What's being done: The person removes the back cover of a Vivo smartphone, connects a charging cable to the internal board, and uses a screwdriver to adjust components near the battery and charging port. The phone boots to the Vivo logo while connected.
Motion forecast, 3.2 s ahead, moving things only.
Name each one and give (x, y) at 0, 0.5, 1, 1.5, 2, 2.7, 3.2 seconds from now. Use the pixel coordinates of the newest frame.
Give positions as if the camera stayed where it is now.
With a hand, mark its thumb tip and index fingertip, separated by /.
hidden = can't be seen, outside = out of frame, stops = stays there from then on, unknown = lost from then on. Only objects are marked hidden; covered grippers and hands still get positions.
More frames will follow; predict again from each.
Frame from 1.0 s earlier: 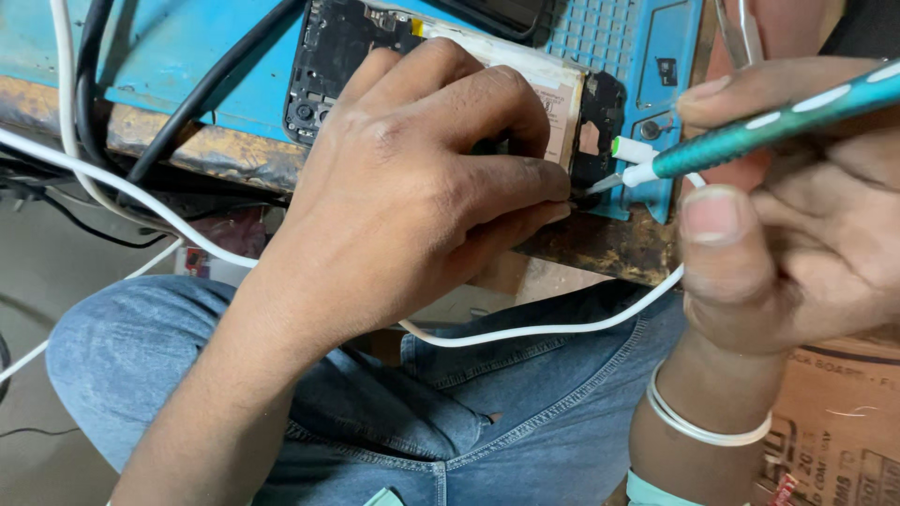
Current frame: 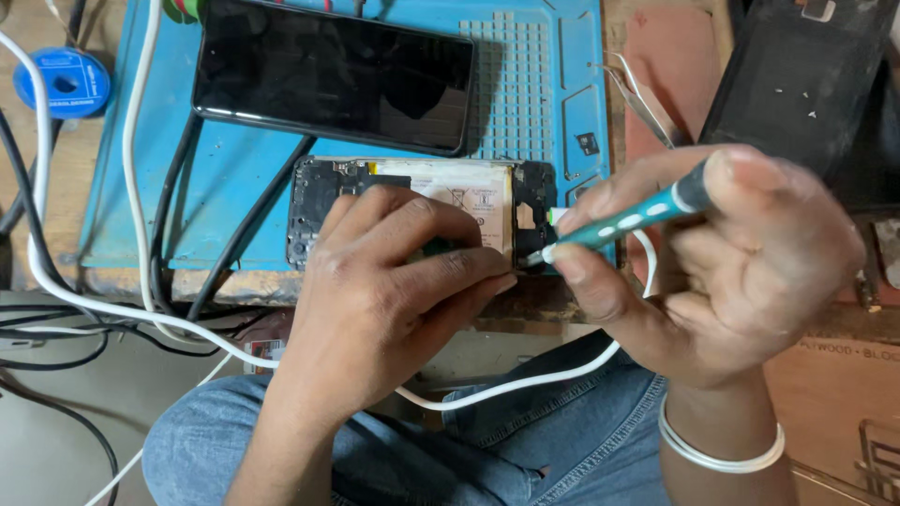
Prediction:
teal precision screwdriver: (633, 218) (635, 210) (647, 204) (632, 213) (629, 199) (667, 203) (792, 172)
left hand: (499, 292)/(497, 261) (491, 292)/(489, 263) (489, 291)/(486, 262) (488, 293)/(488, 263) (486, 292)/(483, 263) (489, 288)/(478, 261) (493, 273)/(488, 242)
right hand: (614, 248)/(742, 126) (579, 243)/(736, 133) (611, 244)/(785, 161) (589, 238)/(755, 142) (602, 237)/(706, 155) (599, 232)/(620, 184) (725, 242)/(719, 238)

